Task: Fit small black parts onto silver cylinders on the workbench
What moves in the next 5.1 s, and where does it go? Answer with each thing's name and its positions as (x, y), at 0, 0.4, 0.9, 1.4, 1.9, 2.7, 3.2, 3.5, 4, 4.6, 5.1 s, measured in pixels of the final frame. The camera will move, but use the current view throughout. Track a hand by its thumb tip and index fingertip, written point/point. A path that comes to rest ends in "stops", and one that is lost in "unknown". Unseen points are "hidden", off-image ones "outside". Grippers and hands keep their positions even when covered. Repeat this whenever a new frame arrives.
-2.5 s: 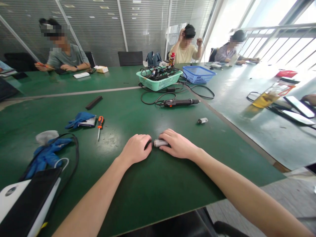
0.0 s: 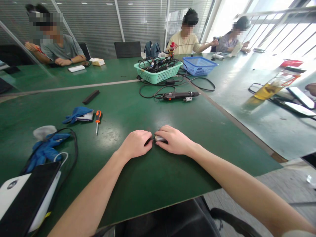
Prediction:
right hand: (158, 143)/(154, 137) (158, 142)/(155, 137) (158, 142)/(154, 136) (158, 142)/(154, 137) (160, 143)/(154, 137) (162, 144)/(153, 141) (162, 143)/(154, 142) (166, 142)/(156, 141) (171, 133)/(160, 131) (182, 115)/(177, 110) (184, 107)/(185, 99)

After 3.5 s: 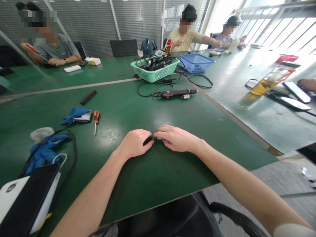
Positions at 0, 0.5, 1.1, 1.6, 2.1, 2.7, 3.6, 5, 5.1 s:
silver cylinder with black end: (186, 96) (186, 96) (186, 96) (185, 102) (162, 122) (163, 122) (163, 123) (160, 133) (160, 133)
left hand: (152, 141)/(150, 141) (152, 141)/(151, 139) (152, 140)/(151, 139) (151, 139)/(151, 138) (150, 138)/(150, 137) (150, 136)/(150, 130) (145, 133)/(143, 128) (147, 134)/(150, 127) (146, 133)/(149, 127)
right hand: (164, 140)/(154, 139) (169, 131)/(158, 129) (180, 112)/(174, 108) (182, 104)/(182, 97) (160, 123)/(159, 118) (156, 131)/(149, 129) (162, 125)/(159, 123) (158, 138)/(154, 136) (158, 139)/(154, 136)

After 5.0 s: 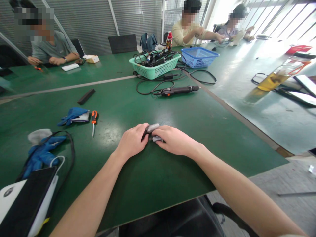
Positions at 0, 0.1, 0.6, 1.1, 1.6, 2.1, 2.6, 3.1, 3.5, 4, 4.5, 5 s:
left hand: (146, 135)/(149, 128) (145, 135)/(148, 128) (148, 142)/(149, 140) (148, 142)/(147, 144) stops

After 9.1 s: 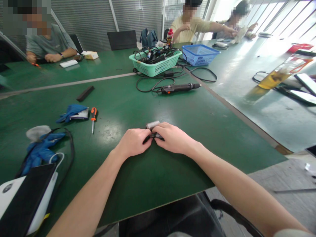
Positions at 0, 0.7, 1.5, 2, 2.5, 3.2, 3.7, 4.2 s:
silver cylinder: (153, 124) (153, 124) (153, 124) (151, 130) (155, 133) stops
silver cylinder with black end: (158, 136) hidden hidden (213, 101) stops
left hand: (150, 139)/(149, 139) (154, 142)/(149, 140) (151, 139)/(149, 140) (144, 136)/(143, 136) (148, 137)/(146, 136) stops
right hand: (157, 138)/(155, 136) (181, 127)/(173, 127) (202, 117)/(198, 107) (151, 133)/(150, 129) (154, 137)/(151, 132) stops

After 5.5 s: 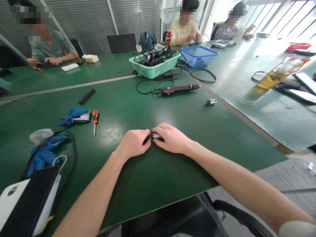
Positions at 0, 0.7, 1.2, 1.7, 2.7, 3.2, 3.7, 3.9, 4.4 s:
right hand: (155, 140)/(152, 135) (155, 139)/(152, 135) (155, 140)/(152, 135) (155, 140)/(152, 135) (160, 139)/(152, 139) (187, 100)/(183, 99) (201, 104)/(197, 105) (181, 114)/(177, 113) (150, 126)/(146, 120)

